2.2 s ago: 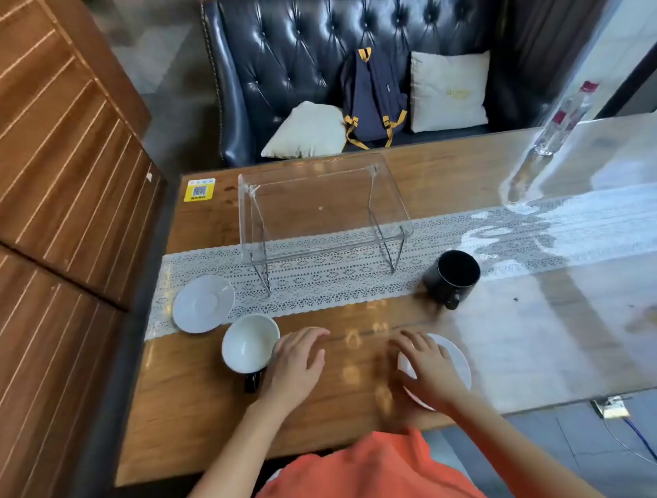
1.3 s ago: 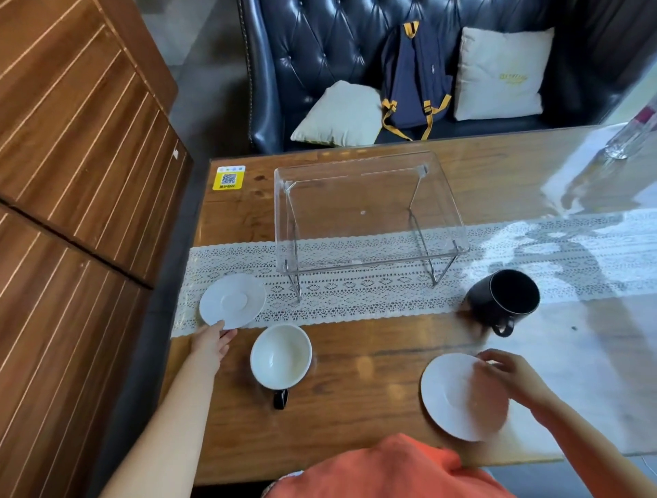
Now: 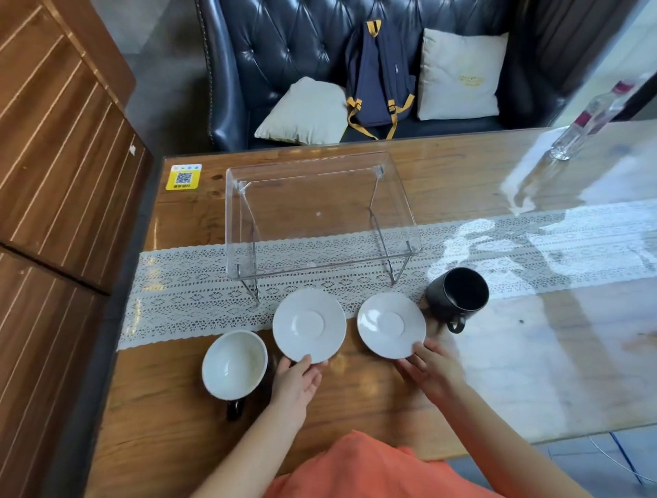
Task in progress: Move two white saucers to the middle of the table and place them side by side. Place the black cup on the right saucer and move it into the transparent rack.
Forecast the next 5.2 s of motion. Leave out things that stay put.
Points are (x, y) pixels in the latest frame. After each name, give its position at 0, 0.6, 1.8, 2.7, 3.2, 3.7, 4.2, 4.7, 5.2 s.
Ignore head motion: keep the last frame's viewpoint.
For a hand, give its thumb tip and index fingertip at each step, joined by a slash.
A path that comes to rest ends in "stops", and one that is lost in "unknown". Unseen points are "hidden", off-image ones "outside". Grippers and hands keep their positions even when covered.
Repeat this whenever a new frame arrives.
white saucer: (391, 324) (382, 322) (382, 325) (382, 325) (382, 325) (382, 325) (396, 339) (384, 225) (372, 228)
black mug: (457, 296) (457, 296) (450, 294) (386, 314) (388, 318) (388, 318) (401, 325) (388, 210) (373, 209)
wide cup, white inside and black outside: (235, 368) (235, 368) (237, 362) (294, 333) stops
left hand: (312, 358)/(308, 347) (303, 366)/(302, 358) (265, 386)/(241, 324) (318, 359)/(302, 297) (336, 345)/(307, 290) (374, 328)/(354, 314) (386, 331)/(380, 310) (371, 216)/(365, 195) (359, 207)/(347, 199)
right hand: (411, 344)/(408, 337) (407, 346)/(406, 333) (444, 308)/(454, 267) (375, 336)/(379, 285) (405, 289)/(410, 267) (413, 314)/(411, 310) (426, 319)/(425, 312) (417, 203)/(418, 200) (398, 197)/(393, 198)

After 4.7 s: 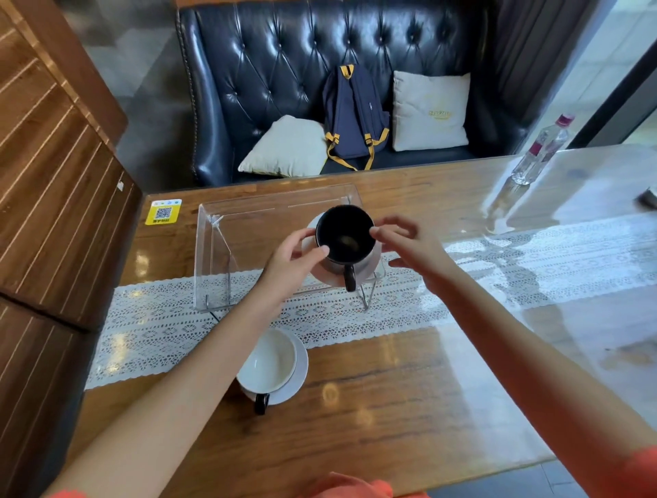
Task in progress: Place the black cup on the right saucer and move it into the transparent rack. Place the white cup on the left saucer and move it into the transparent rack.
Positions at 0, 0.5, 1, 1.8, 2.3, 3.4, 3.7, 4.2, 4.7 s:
white saucer: (277, 369) (277, 369) (277, 369) (269, 376) (238, 320) (244, 278) (245, 278) (239, 267) (239, 240)
wide cup, white inside and black outside: (266, 362) (266, 362) (266, 362) (265, 362) (245, 336) (232, 255) (241, 256) (232, 246) (231, 220)
left hand: (328, 244)/(323, 225) (320, 236)/(312, 228) (316, 239)/(303, 232) (242, 357)/(242, 345) (213, 345)/(209, 314) (219, 270)/(217, 249) (205, 282)/(186, 259) (205, 269)/(200, 261) (207, 249)/(202, 242)
right hand: (371, 231)/(371, 228) (357, 226)/(355, 227) (377, 222)/(373, 224) (287, 365)/(292, 351) (287, 337)/(281, 308) (265, 249)/(274, 236) (270, 305)/(268, 283) (256, 302)/(261, 273) (248, 269)/(263, 237)

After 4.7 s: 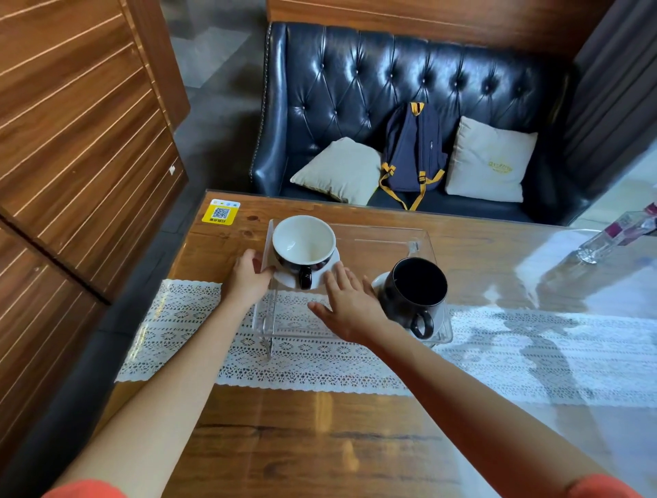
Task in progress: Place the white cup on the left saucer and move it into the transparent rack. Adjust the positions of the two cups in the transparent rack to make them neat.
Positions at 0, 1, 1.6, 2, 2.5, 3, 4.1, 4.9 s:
white saucer: (404, 303) (404, 303) (402, 276) (401, 261) stops
black mug: (413, 292) (413, 292) (407, 259) (404, 246) stops
left hand: (271, 268)/(266, 259) (395, 326)/(372, 282) (392, 293)/(373, 254) (391, 276)/(373, 239) (403, 284)/(369, 239) (403, 283)/(370, 238) (295, 268)/(283, 236) (265, 281)/(254, 259)
right hand: (311, 300)/(329, 267) (443, 354)/(433, 328) (423, 311)/(421, 285) (421, 295)/(417, 272) (399, 273)/(419, 232) (398, 269)/(419, 230) (309, 273)/(325, 227) (336, 292)/(348, 245)

